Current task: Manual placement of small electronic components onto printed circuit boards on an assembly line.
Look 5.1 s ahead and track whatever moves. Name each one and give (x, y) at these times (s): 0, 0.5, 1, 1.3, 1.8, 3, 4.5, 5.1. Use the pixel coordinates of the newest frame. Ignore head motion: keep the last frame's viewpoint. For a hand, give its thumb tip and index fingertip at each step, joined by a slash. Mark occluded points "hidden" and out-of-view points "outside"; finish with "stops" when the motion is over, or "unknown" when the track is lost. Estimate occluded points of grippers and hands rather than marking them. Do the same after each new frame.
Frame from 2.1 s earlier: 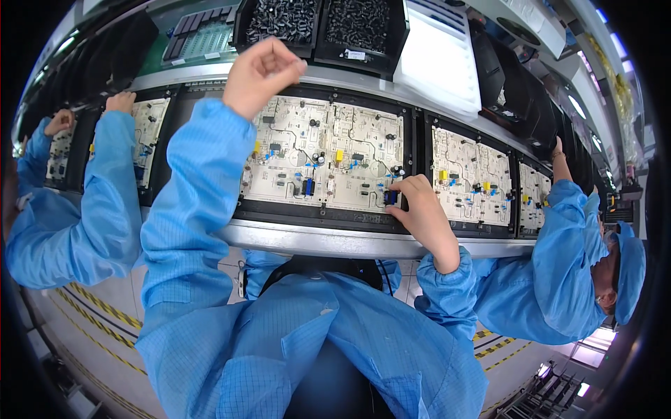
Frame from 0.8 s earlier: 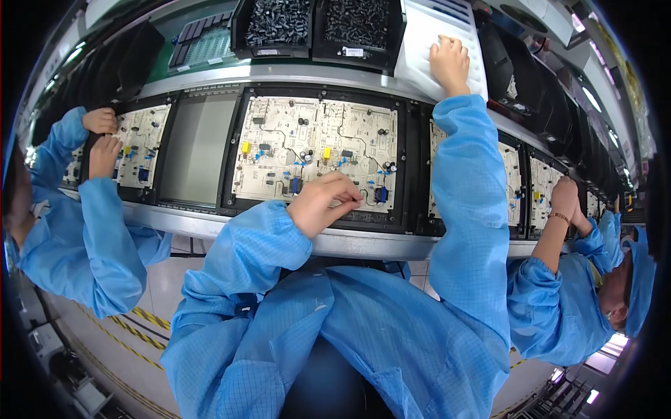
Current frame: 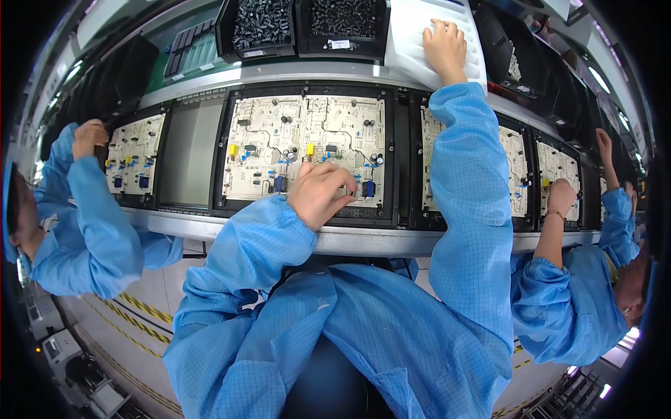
black rectangular component: hidden hidden hidden hidden (233, 51) (301, 87) (318, 122) (318, 122)
left hand: (351, 199)/(349, 191) (355, 199)/(357, 195) (273, 123)/(269, 119) (220, 38)/(220, 37) (236, 56)/(237, 47) (297, 92)/(299, 78) (244, 46)/(240, 44) (238, 34)/(232, 30)
right hand: (428, 30)/(434, 20) (431, 30)/(437, 20) (440, 34)/(446, 24) (442, 37)/(448, 27) (433, 11)/(437, 2) (419, 75)/(420, 67) (472, 132)/(474, 127) (476, 138)/(474, 131)

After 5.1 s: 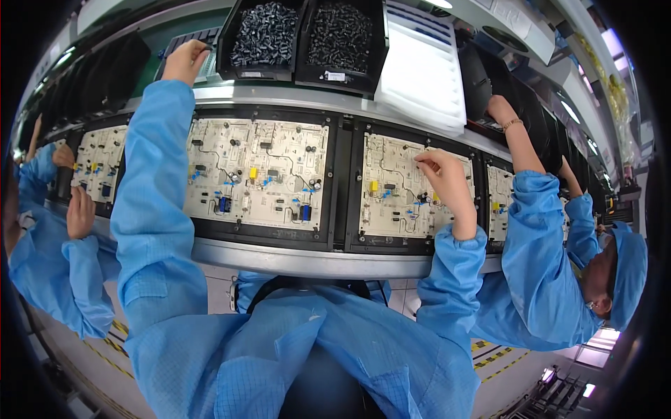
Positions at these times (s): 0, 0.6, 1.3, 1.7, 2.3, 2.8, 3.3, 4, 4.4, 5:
blue transformer: hidden hidden hidden hidden hidden hidden hidden (471, 90) (431, 225) (418, 220)
black rectangular component: (208, 47) (306, 114) (378, 156) (379, 156) (377, 156) (377, 155) (379, 159) stops
left hand: (206, 52)/(202, 49) (304, 122)/(304, 111) (377, 158)/(377, 153) (377, 157)/(376, 152) (375, 157)/(374, 151) (374, 162)/(374, 153) (357, 125)/(355, 116) (293, 56)/(280, 49) (297, 47)/(290, 43) (331, 81)/(338, 71)
right hand: (422, 165)/(421, 159) (418, 164)/(414, 158) (440, 109)/(442, 97) (435, 74)/(442, 66) (438, 76)/(445, 67) (442, 72)/(447, 65) (430, 36)/(435, 28) (478, 97)/(471, 83) (422, 239)/(434, 212) (417, 228)/(422, 203)

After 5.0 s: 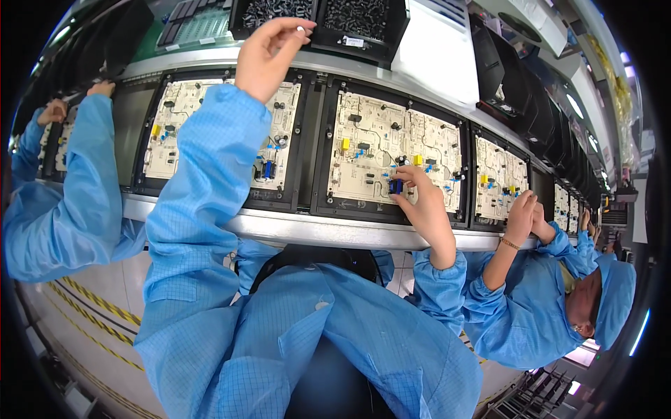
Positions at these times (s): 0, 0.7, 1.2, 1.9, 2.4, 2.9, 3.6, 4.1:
blue transformer: hidden hidden hidden (471, 24) (479, 118) (478, 119) (476, 119) (479, 127)
black cylindrical capacitor: (304, 30) (356, 100) (370, 135) (378, 173) (378, 185) stops
left hand: (302, 32)/(310, 25) (350, 109)/(356, 96) (362, 141)/(367, 131) (374, 183)/(384, 173) (370, 191)/(383, 178) (368, 192)/(377, 182) (370, 192)/(383, 183) (335, 54)/(333, 43)
right hand: (396, 197)/(402, 169) (403, 190)/(402, 161) (461, 22)/(461, 23) (479, 25)/(479, 24) (483, 119)/(482, 113) (481, 119)/(481, 112) (476, 121)/(476, 112) (477, 130)/(478, 118)

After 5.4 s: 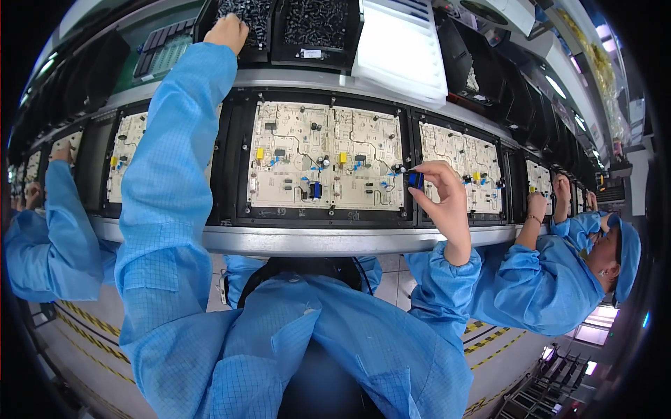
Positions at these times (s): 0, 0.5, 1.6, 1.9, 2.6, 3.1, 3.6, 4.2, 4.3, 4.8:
blue transformer: (416, 180) (397, 193) stops
black cylindrical capacitor: hidden (248, 42) (344, 194) (373, 202) (378, 196) (380, 195) stops
small black capacitor: hidden hidden hidden hidden (386, 104) (385, 112) (379, 128) (383, 137) (384, 139) (388, 139)
left hand: (243, 22)/(234, 24) (242, 44)/(248, 41) (345, 203)/(344, 189) (371, 212)/(372, 199) (372, 206)/(373, 194) (375, 204)/(376, 195) (366, 185)/(367, 169) (199, 49)/(198, 44) (207, 45)/(207, 37) (216, 29)/(216, 26)
right hand: (414, 191)/(418, 170) (403, 202)/(402, 184) (354, 39)/(348, 40) (353, 40)/(346, 35) (391, 108)/(391, 100) (391, 114)/(391, 107) (382, 132)/(381, 127) (387, 137)/(389, 132) stops

